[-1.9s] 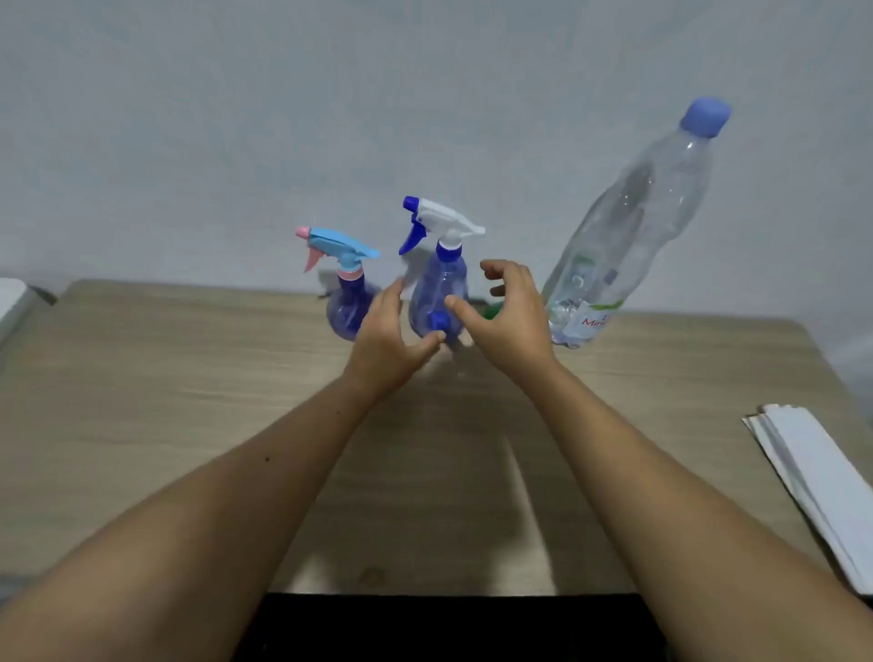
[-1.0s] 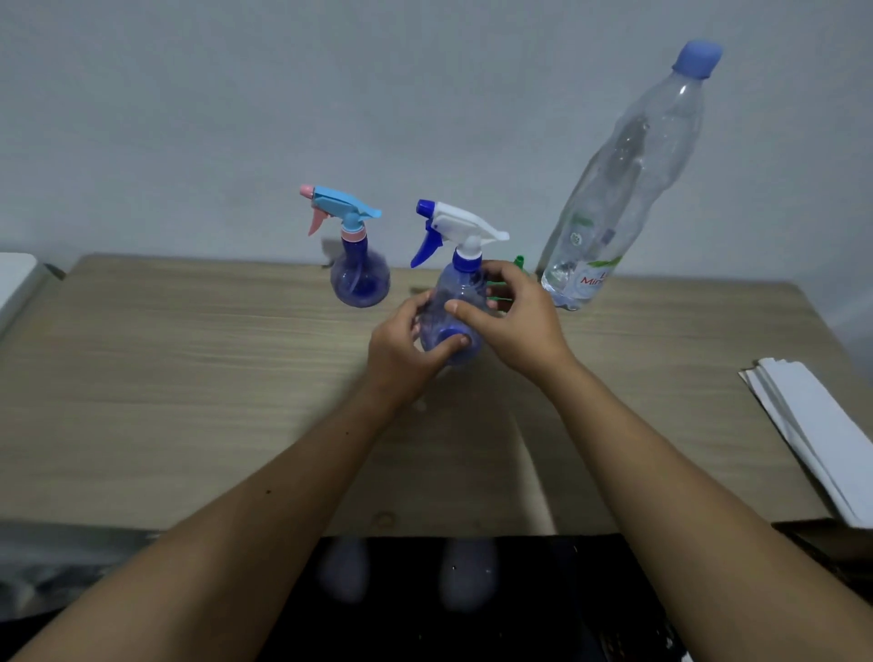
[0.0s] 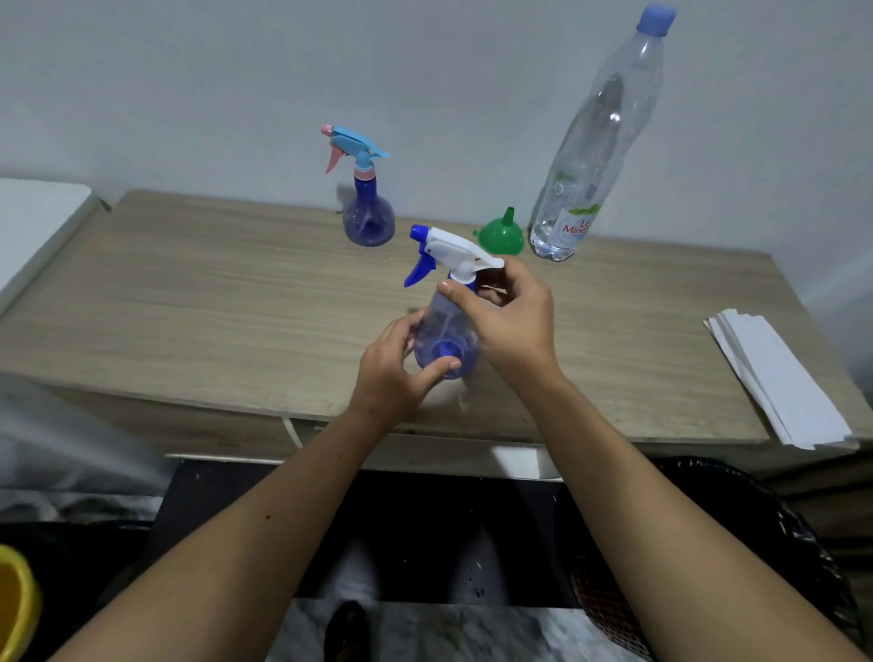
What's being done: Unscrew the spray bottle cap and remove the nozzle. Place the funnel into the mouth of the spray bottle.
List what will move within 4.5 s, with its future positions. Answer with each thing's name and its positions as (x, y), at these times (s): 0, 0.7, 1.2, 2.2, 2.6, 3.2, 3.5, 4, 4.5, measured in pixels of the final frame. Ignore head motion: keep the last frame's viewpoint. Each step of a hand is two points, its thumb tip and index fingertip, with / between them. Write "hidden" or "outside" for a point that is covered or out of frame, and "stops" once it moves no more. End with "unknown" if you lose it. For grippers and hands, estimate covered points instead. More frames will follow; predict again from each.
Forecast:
white and blue spray nozzle: (456, 254) (468, 265) (463, 266) (479, 218) (564, 86) (547, 297) (511, 348) (501, 356) (502, 354)
right hand: (443, 287)/(466, 269) (466, 296)/(467, 263) (459, 295)/(468, 265) (472, 252)/(488, 226) (539, 139)/(581, 126) (553, 314)/(570, 321) (519, 362)/(532, 365) (499, 363)/(520, 369) (491, 278)/(523, 264)

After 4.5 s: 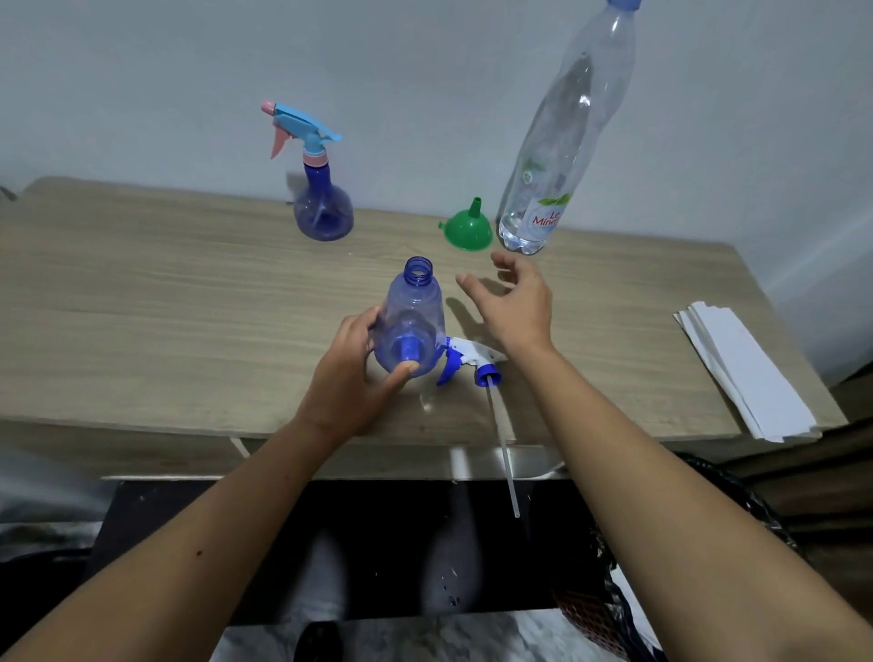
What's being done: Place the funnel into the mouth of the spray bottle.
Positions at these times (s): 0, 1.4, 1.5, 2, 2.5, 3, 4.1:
green funnel: (468, 228) (467, 224) (476, 222) (483, 228) (456, 226) (435, 231) (428, 234)
right hand: (459, 273)/(492, 257) (454, 237)/(484, 213) (461, 237)/(489, 208) (467, 253)/(509, 197) (422, 251)/(438, 182) (400, 255)/(419, 198) (384, 267)/(416, 192)

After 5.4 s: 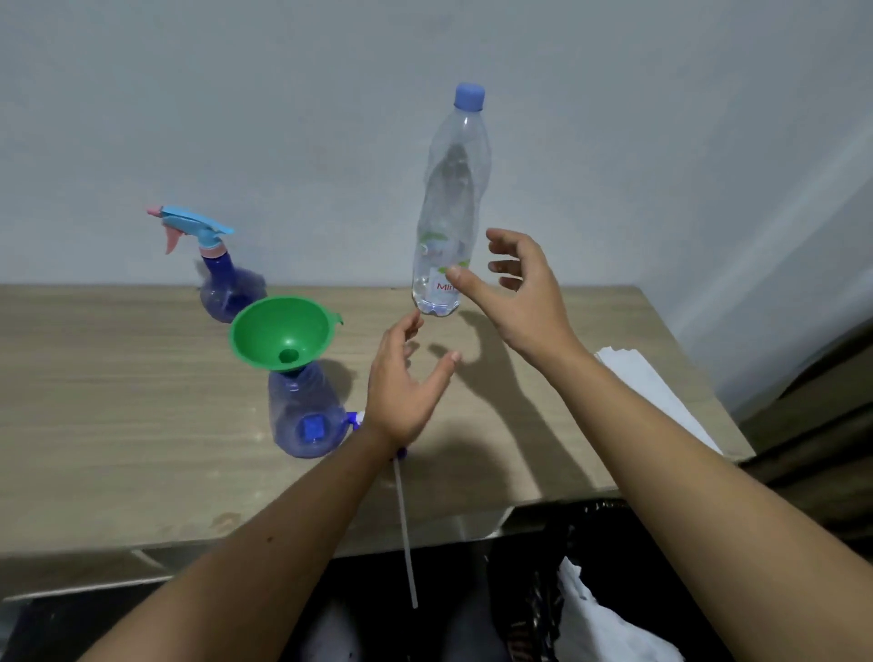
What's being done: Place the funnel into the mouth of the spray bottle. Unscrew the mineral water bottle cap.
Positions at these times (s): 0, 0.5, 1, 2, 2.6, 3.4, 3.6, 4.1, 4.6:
large clear mineral water bottle: (452, 207) (456, 194) (463, 206) (511, 375) (503, 367) (503, 369) (501, 363) stops
light blue bottle cap: (469, 97) (469, 95) (476, 105) (553, 252) (581, 252) (581, 253) (572, 250) (576, 246) (641, 225)
left hand: (458, 352)/(419, 313) (484, 273)/(420, 242) (478, 287)/(430, 253) (508, 459)/(456, 392) (507, 452)/(457, 394) (506, 453)/(457, 394) stops
right hand: (450, 272)/(485, 235) (432, 209)/(483, 165) (445, 213)/(489, 170) (492, 381)/(564, 308) (551, 252)/(566, 234) (536, 242)/(568, 229) (553, 237)/(550, 226) (554, 236)/(551, 212) (601, 245)/(619, 187)

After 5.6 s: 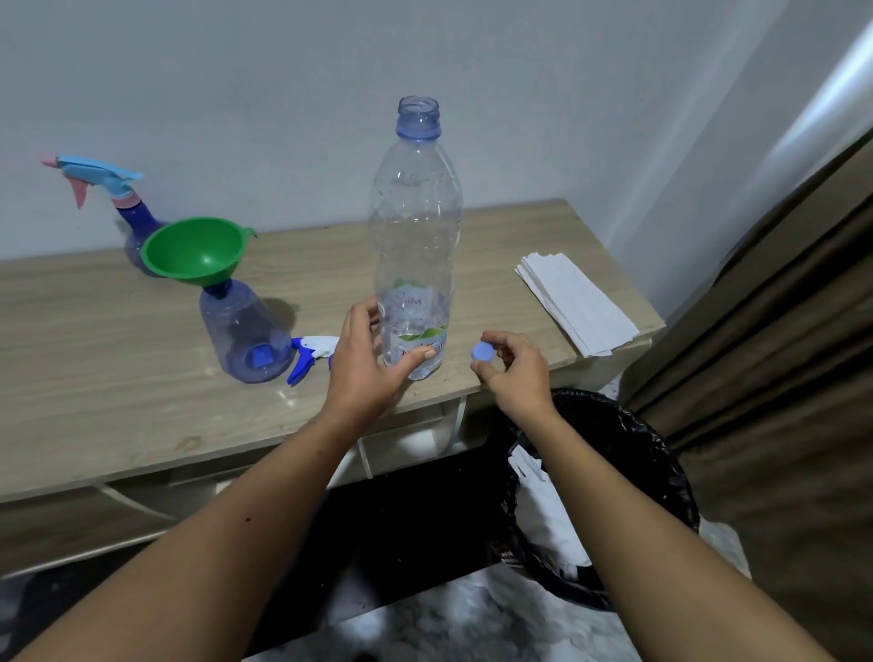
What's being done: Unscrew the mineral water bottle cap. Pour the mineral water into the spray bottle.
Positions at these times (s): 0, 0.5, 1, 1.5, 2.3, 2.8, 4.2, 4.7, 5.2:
large clear mineral water bottle: (415, 248) (418, 255) (415, 245) (381, 244) (346, 223) (321, 223) (362, 199) (370, 187) (374, 194)
light blue bottle cap: (483, 352) hidden hidden hidden (461, 355) stops
left hand: (433, 349)/(386, 303) (434, 352)/(387, 302) (373, 351)/(323, 295) (256, 340)/(182, 302) (249, 332)/(218, 301) stops
right hand: (473, 366)/(482, 340) (453, 325)/(474, 279) (381, 280)/(435, 240) (357, 282)/(407, 236) (366, 273)/(379, 200) (349, 271)/(324, 170) (365, 232)/(303, 156) (371, 227)/(303, 156) (374, 231)/(309, 156)

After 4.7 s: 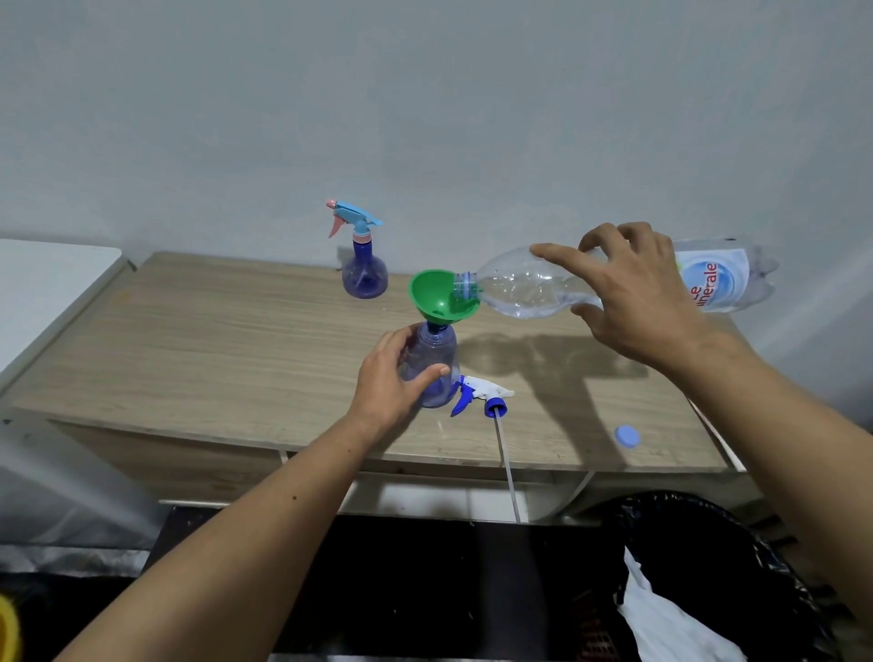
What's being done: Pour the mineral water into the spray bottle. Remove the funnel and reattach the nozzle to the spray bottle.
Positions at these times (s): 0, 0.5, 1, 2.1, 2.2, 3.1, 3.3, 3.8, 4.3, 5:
green funnel: (443, 296) (443, 296) (443, 296) (443, 296) (443, 296) (443, 296) (443, 296) (449, 284) (477, 290) (476, 339)
large clear mineral water bottle: (607, 280) (608, 285) (576, 294) (606, 308) (605, 307) (614, 299) stops
right hand: (576, 305)/(547, 243) (578, 308)/(551, 243) (558, 324)/(561, 245) (579, 329)/(658, 272) (577, 331)/(657, 274) (496, 374)/(517, 355) (458, 339)/(473, 308) (465, 301)/(466, 296) (498, 310)/(500, 309) (491, 360)/(496, 355)

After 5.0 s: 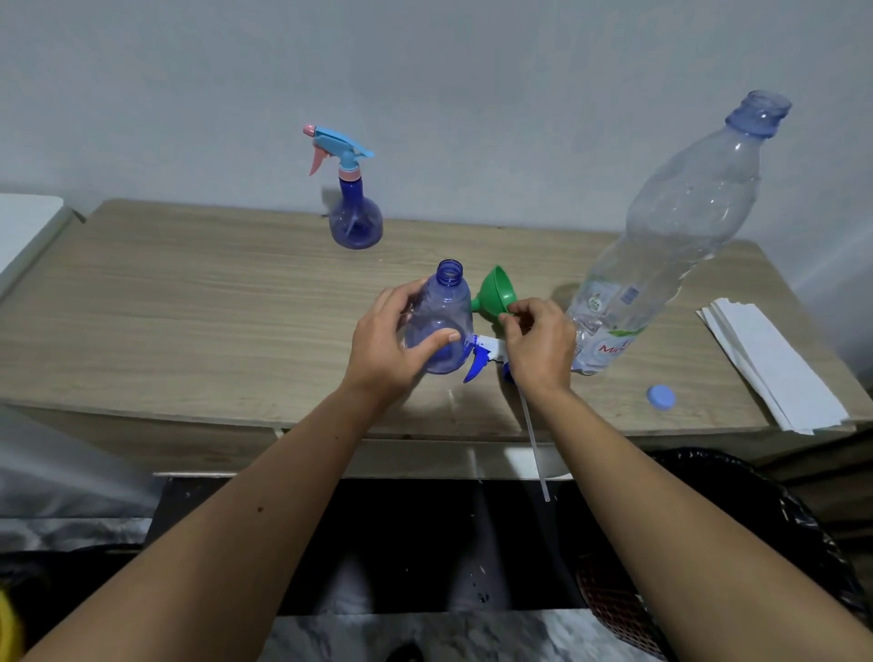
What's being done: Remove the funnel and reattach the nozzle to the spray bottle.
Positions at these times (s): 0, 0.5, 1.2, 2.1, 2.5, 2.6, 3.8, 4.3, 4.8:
white and blue spray nozzle: (488, 351) (494, 351) (515, 342) (513, 34) (499, 55) (480, 101) (445, 237) (464, 239) (460, 235)
right hand: (508, 317)/(513, 310) (507, 351)/(524, 345) (528, 349)/(538, 350) (512, 111)/(519, 105) (502, 128)/(513, 119) (487, 162)/(499, 155) (445, 289)/(465, 253) (445, 289)/(464, 269) (455, 285)/(458, 256)

